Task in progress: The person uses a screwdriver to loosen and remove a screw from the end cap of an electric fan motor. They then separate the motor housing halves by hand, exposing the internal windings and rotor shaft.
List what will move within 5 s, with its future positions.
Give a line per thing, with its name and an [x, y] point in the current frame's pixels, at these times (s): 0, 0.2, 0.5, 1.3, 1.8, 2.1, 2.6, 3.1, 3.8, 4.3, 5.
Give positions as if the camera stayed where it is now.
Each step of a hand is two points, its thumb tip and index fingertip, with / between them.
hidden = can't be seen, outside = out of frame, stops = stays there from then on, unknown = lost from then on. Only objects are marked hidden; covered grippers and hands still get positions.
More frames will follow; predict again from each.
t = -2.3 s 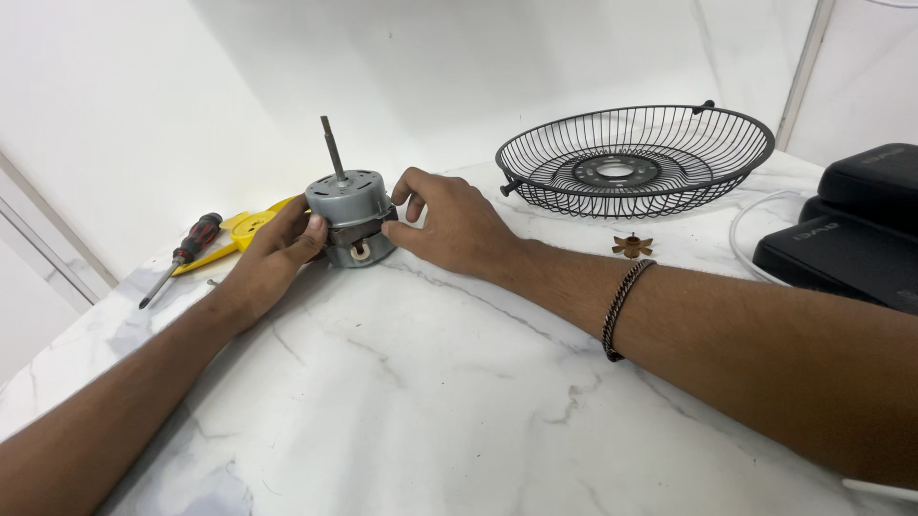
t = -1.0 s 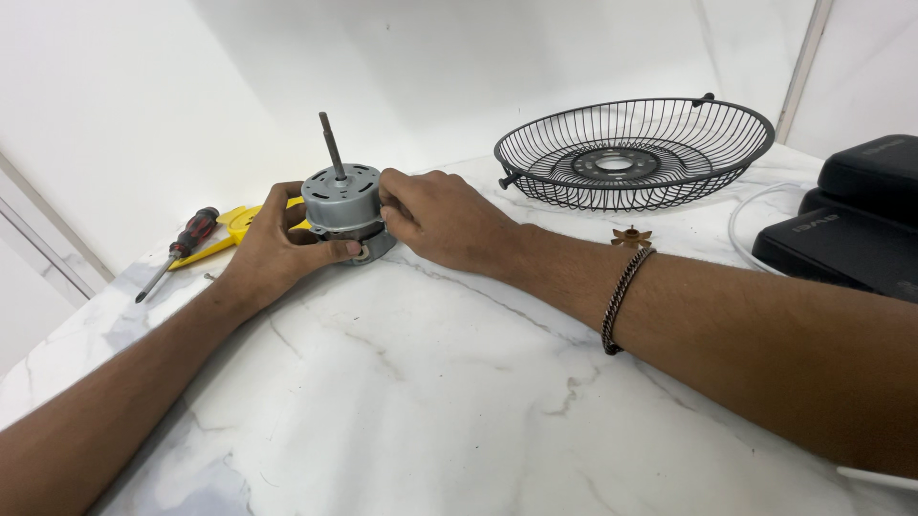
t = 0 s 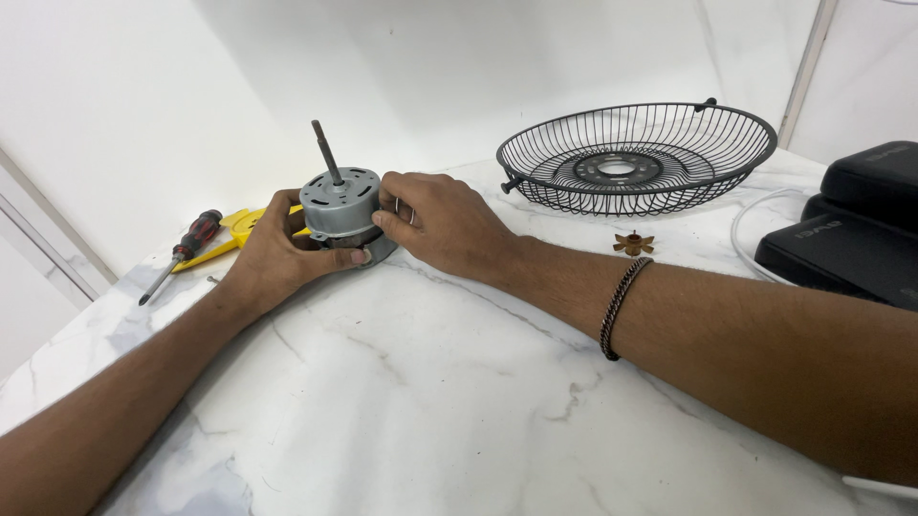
left hand: [362, 261]/[315, 200] [364, 260]/[322, 195] [359, 254]/[321, 199] [338, 224]/[328, 199] [344, 232]/[318, 200] [363, 255]/[333, 205] [368, 267]/[334, 215] [376, 245]/[312, 189] [372, 259]/[329, 197] [373, 258]/[324, 197] [336, 225]/[341, 202]
right hand: [381, 223]/[396, 221] [386, 218]/[397, 219] [396, 201]/[407, 209] [386, 219]/[401, 219] [399, 214]/[411, 226] [397, 216]/[415, 234] [403, 205]/[419, 201] [401, 204]/[407, 209] [403, 211]/[403, 212] [396, 217]/[399, 213] [388, 215]/[408, 206]

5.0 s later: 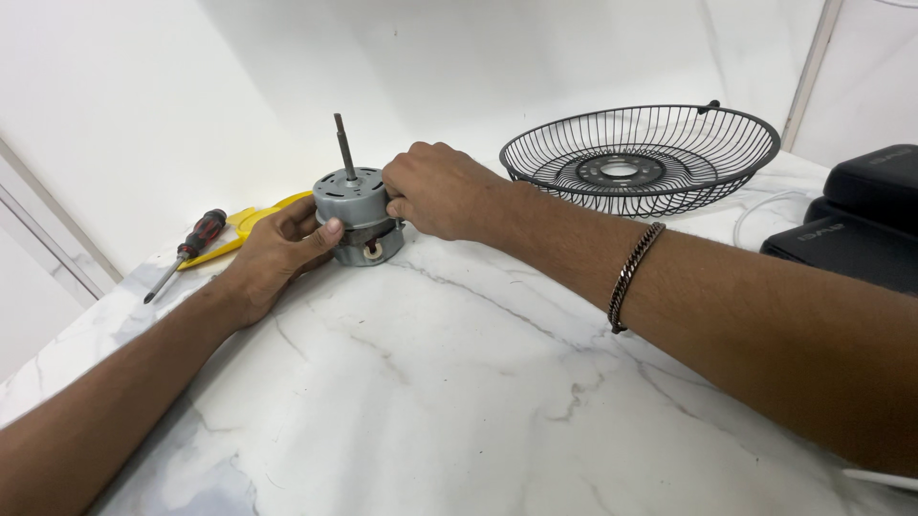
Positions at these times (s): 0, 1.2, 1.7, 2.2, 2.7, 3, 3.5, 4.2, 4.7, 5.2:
left hand: [338, 224]/[343, 202] [284, 217]/[294, 212] [298, 226]/[294, 232] [310, 219]/[300, 221] [310, 220]/[309, 223] [318, 229]/[322, 232] [327, 237]/[335, 234] [324, 240]/[332, 215] [313, 231]/[326, 233] [326, 202]/[326, 233]
right hand: [390, 215]/[410, 206] [402, 221]/[406, 190] [400, 238]/[397, 202] [401, 251]/[401, 201] [363, 253]/[401, 142] [370, 249]/[391, 138] [374, 261]/[375, 134] [360, 261]/[350, 150] [351, 248]/[380, 152] [348, 249]/[370, 156]

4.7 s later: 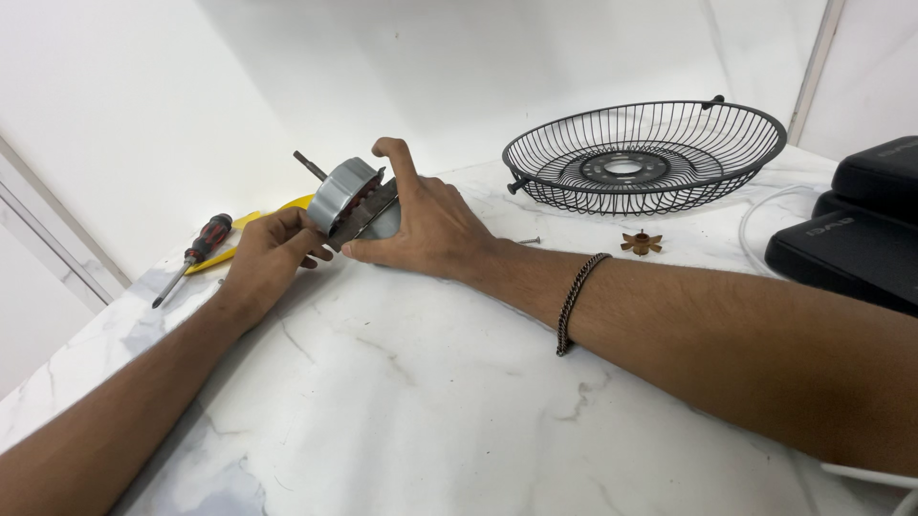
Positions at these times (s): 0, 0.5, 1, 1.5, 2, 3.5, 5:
left hand: [315, 236]/[328, 237] [326, 207]/[328, 238] [318, 214]/[332, 226] [320, 244]/[324, 249] [323, 241]/[329, 240] [344, 204]/[321, 186] [293, 181]/[333, 207]
right hand: [351, 253]/[378, 157] [349, 253]/[369, 160] [351, 246]/[395, 175] [358, 262]/[381, 186] [361, 266]/[371, 162] [354, 279]/[369, 199] [337, 262]/[372, 213]

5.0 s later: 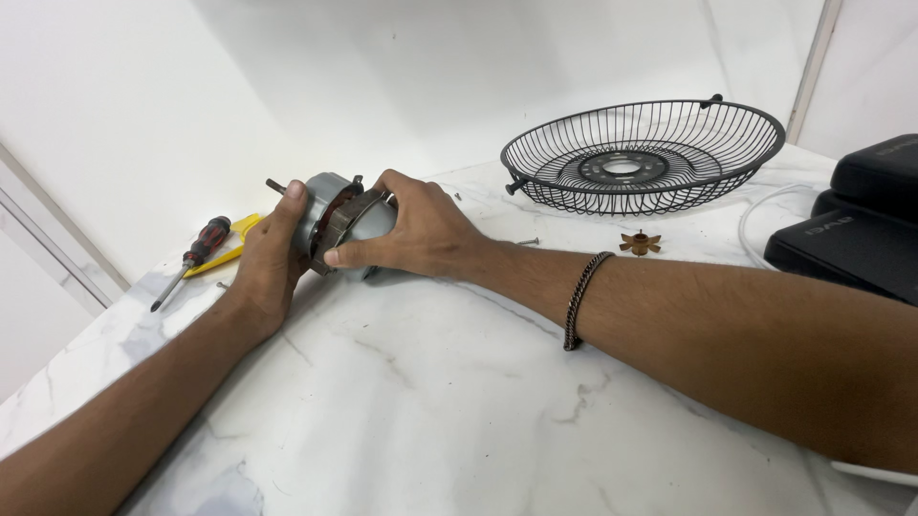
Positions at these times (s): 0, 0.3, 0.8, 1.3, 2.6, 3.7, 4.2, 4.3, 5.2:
grey metal fan motor: [344, 225] [344, 226] [346, 216] [327, 197] [345, 234] [345, 231] [359, 221] [356, 218] [363, 216]
left hand: [292, 186]/[331, 211] [299, 185]/[325, 205] [308, 196]/[292, 184] [343, 195]/[282, 152] [298, 233]/[306, 234] [299, 246]/[295, 250] [327, 238]/[319, 244] [330, 228]/[330, 251] [356, 225]/[329, 200]
right hand: [335, 267]/[371, 217] [327, 262]/[381, 172] [324, 262]/[369, 190] [321, 266]/[377, 143] [332, 248]/[349, 200] [352, 243]/[347, 187] [381, 220]/[392, 160] [396, 201]/[409, 160] [404, 193]/[405, 202]

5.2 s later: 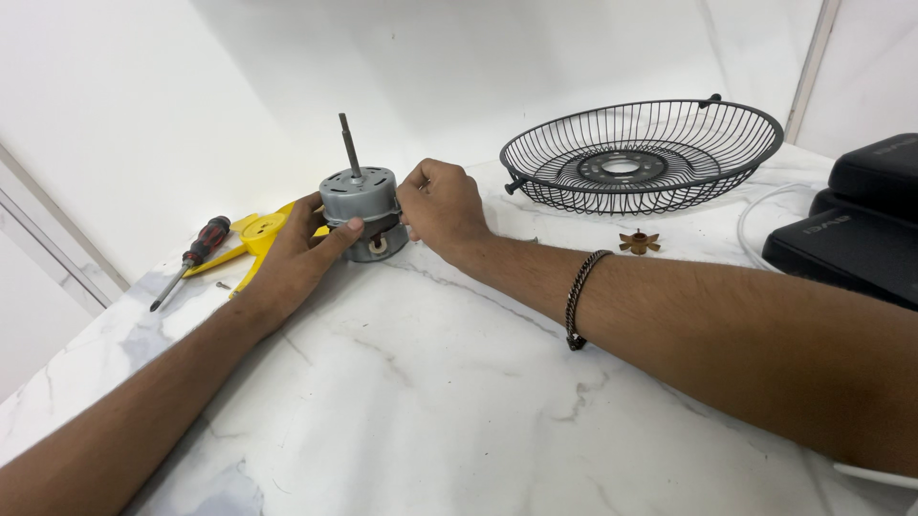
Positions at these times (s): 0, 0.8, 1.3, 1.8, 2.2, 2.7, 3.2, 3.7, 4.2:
left hand: [358, 222]/[330, 198] [386, 245]/[345, 194] [385, 241]/[341, 193] [363, 238]/[319, 213] [342, 248]/[327, 235] [353, 244]/[321, 208] [357, 247]/[320, 219] [367, 247]/[330, 216] [345, 221]/[334, 219]
right hand: [405, 191]/[406, 200] [379, 217]/[394, 226] [378, 216]/[394, 218] [383, 213]/[392, 216] [383, 215]/[391, 218] [385, 204]/[390, 214] [402, 203]/[394, 215] [403, 211]/[393, 209] [378, 232]/[385, 195]

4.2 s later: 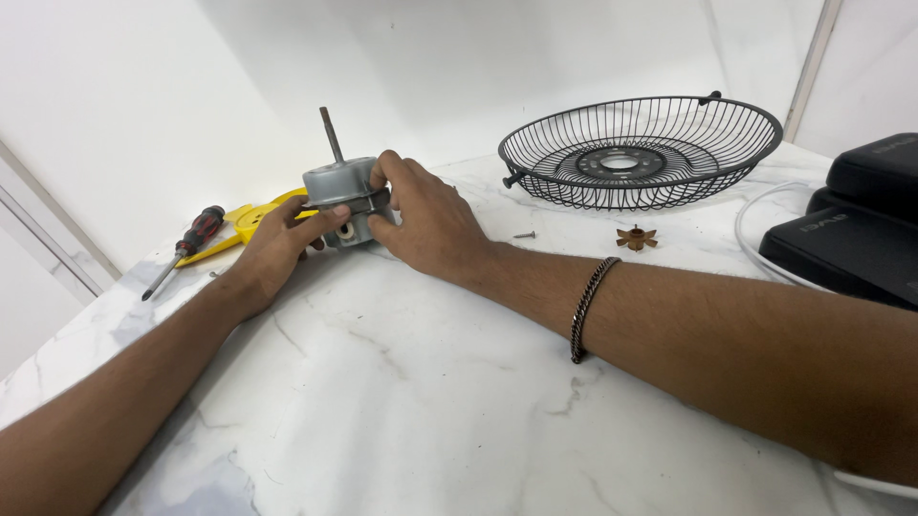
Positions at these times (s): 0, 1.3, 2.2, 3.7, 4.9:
grey metal fan motor: [346, 202] [339, 224] [344, 227] [346, 222] [345, 203]
left hand: [341, 213]/[330, 211] [359, 230]/[321, 193] [365, 241]/[327, 180] [292, 192]/[292, 167] [171, 249]/[154, 275]
right hand: [374, 224]/[382, 187] [368, 196]/[377, 194] [370, 190]/[379, 199] [371, 183]/[394, 206] [355, 225]/[362, 163]

